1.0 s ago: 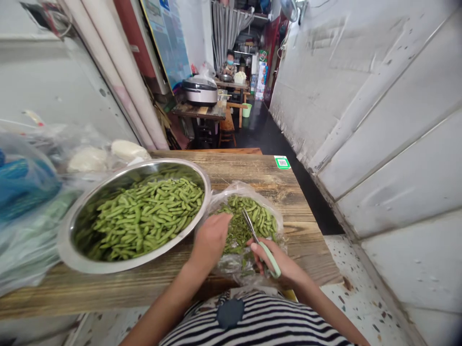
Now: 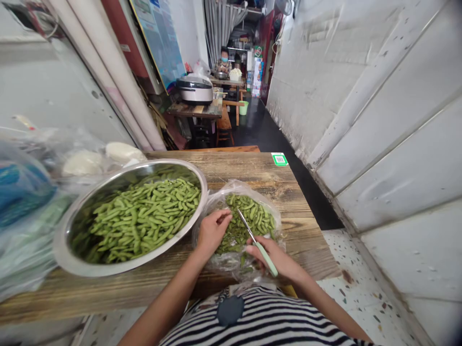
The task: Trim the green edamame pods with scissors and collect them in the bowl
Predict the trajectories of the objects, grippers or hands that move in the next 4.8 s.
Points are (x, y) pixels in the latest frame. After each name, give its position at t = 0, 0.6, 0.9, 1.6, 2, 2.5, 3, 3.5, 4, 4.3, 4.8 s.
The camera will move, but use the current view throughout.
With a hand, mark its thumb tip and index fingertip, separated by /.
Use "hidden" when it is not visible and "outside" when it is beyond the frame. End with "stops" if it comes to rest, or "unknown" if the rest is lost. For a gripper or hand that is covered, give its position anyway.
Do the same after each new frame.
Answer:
green edamame pod: (224, 216) (229, 225) (226, 226) (229, 218) (231, 223) hidden hidden hidden hidden hidden hidden
left hand: (231, 216)/(232, 212) (233, 223)/(235, 225) (232, 221)/(233, 221) (228, 217)/(221, 219) (234, 222)/(227, 225) (183, 206)/(173, 195) (229, 222)/(233, 220) (237, 226)/(237, 221) (231, 225)/(226, 226) stops
right hand: (245, 248)/(247, 248) (241, 250)/(244, 252) (240, 249)/(246, 253) (242, 247)/(244, 254) (240, 247)/(244, 253) (245, 244)/(245, 247) (247, 248)/(250, 253) (247, 250)/(248, 252) (242, 248)/(244, 250) (243, 252)/(242, 255) (239, 251)/(241, 256)

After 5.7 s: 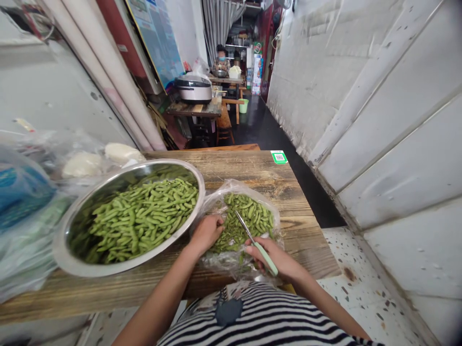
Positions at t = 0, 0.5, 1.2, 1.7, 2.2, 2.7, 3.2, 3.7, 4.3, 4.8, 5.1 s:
scissors with pale green handles: (255, 243) (252, 243) (249, 244) (245, 245) (254, 242) (253, 243) (254, 241) (250, 244) stops
green edamame pod: hidden hidden hidden hidden hidden (224, 221) (217, 223) (215, 224) (215, 225) (219, 226) (222, 226)
left hand: (223, 227)/(224, 227) (231, 223)/(233, 223) (224, 218)/(221, 217) (222, 221)/(217, 222) (227, 224)/(227, 225) (230, 224)/(228, 224) (226, 220)/(226, 220) (228, 223)/(227, 225) (229, 222)/(226, 225) unknown
right hand: (247, 248)/(246, 250) (241, 250)/(242, 250) (241, 245)/(245, 256) (235, 249)/(240, 256) (245, 245)/(247, 249) (244, 249)/(247, 252) (244, 247)/(247, 247) (240, 257)/(243, 248) stops

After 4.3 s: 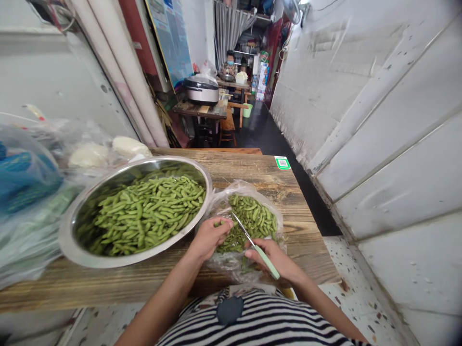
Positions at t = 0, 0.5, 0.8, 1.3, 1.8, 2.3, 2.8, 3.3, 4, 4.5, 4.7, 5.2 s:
scissors with pale green handles: (255, 246) (252, 245) (252, 244) (260, 237) (262, 242) (258, 242) (257, 244) (256, 244) (265, 237) (262, 242) (260, 242) (256, 243)
right hand: (243, 255)/(245, 254) (242, 258)/(245, 252) (242, 257)/(247, 253) (249, 243)/(251, 243) (253, 248)/(255, 248) (250, 249)/(252, 249) (248, 251)/(248, 248) (247, 251)/(246, 249) (257, 241)/(258, 243) (253, 250)/(254, 248) (251, 250)/(251, 248) (247, 253)/(249, 249)

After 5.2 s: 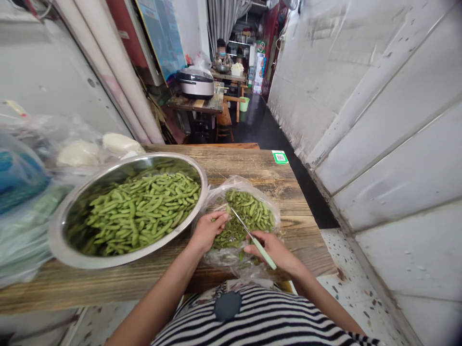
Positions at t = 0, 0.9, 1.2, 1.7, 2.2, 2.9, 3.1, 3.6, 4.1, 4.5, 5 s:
scissors with pale green handles: (253, 238) (249, 241) (250, 239) (252, 240) (252, 240) (264, 237) (263, 237) (251, 241) (249, 239) (249, 240) (261, 235)
green edamame pod: hidden hidden hidden hidden hidden hidden (234, 213) (228, 222) (227, 216) (230, 219) (216, 224)
left hand: (231, 215)/(230, 214) (231, 222)/(230, 226) (229, 221)/(228, 223) (230, 220)/(227, 218) (223, 221)/(217, 221) (234, 213)/(237, 213) (237, 214)/(237, 213) (235, 223)/(232, 222) (228, 215)/(225, 216) (231, 217)/(224, 224) (222, 216)/(218, 217)
right hand: (244, 249)/(246, 244) (241, 253)/(247, 249) (241, 250)/(248, 249) (243, 246)/(242, 248) (243, 245)/(246, 249) (255, 241)/(254, 243) (253, 242)/(253, 241) (241, 250)/(248, 251) (240, 248)/(239, 246) (240, 248)/(240, 246) (251, 239)/(252, 242)

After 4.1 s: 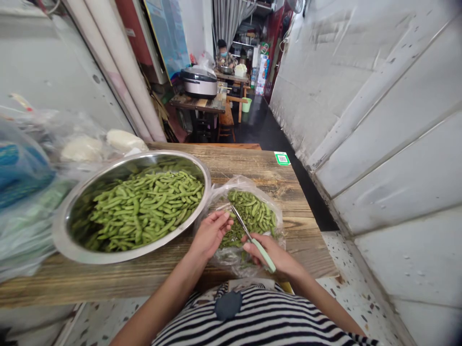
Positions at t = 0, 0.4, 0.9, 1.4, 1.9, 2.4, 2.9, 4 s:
scissors with pale green handles: (252, 239) (252, 239) (263, 235) (266, 235) (257, 239) (253, 238) (253, 239) (247, 244)
green edamame pod: (230, 215) (233, 218) (218, 223) hidden hidden hidden hidden hidden
green edamame pod: hidden hidden hidden hidden (230, 216) (229, 218) (228, 220) (205, 215)
left hand: (231, 214)/(228, 215) (234, 216)/(227, 223) (225, 215)/(221, 217) (234, 214)/(239, 214) (234, 219)/(231, 219) (233, 217)/(232, 220) (234, 220)/(231, 223) (211, 213)/(206, 212)
right hand: (243, 247)/(241, 246) (243, 247)/(242, 246) (253, 238)/(254, 242) (258, 242)/(258, 242) (248, 247)/(249, 247) (243, 243)/(244, 246) (243, 246)/(246, 248) (239, 250)/(242, 252)

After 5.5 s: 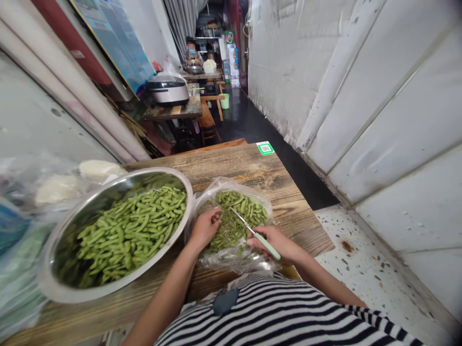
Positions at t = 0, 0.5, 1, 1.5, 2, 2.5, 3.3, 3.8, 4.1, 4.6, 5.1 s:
scissors with pale green handles: (255, 235) (247, 232) (245, 239) (244, 240) (244, 240) (252, 230) (247, 237) stops
green edamame pod: (217, 217) (219, 219) (214, 227) (219, 224) (223, 228) hidden hidden hidden hidden hidden hidden
left hand: (220, 221)/(223, 211) (225, 218)/(226, 219) (221, 226)/(219, 226) (220, 227)/(215, 228) (227, 230)/(220, 231) (207, 223)/(206, 223) (221, 226)/(224, 229) (219, 221)/(219, 228) (222, 226)/(223, 223) (223, 226)/(220, 224) (220, 226)/(216, 227)
right hand: (246, 242)/(250, 241) (239, 245)/(245, 240) (237, 249)/(248, 247) (236, 251)/(238, 249) (235, 254)/(242, 252) (244, 236)/(246, 238) (239, 248)/(242, 246) (237, 253)/(240, 243) (238, 249)/(244, 244) (237, 252)/(243, 245) (237, 249)/(246, 247)

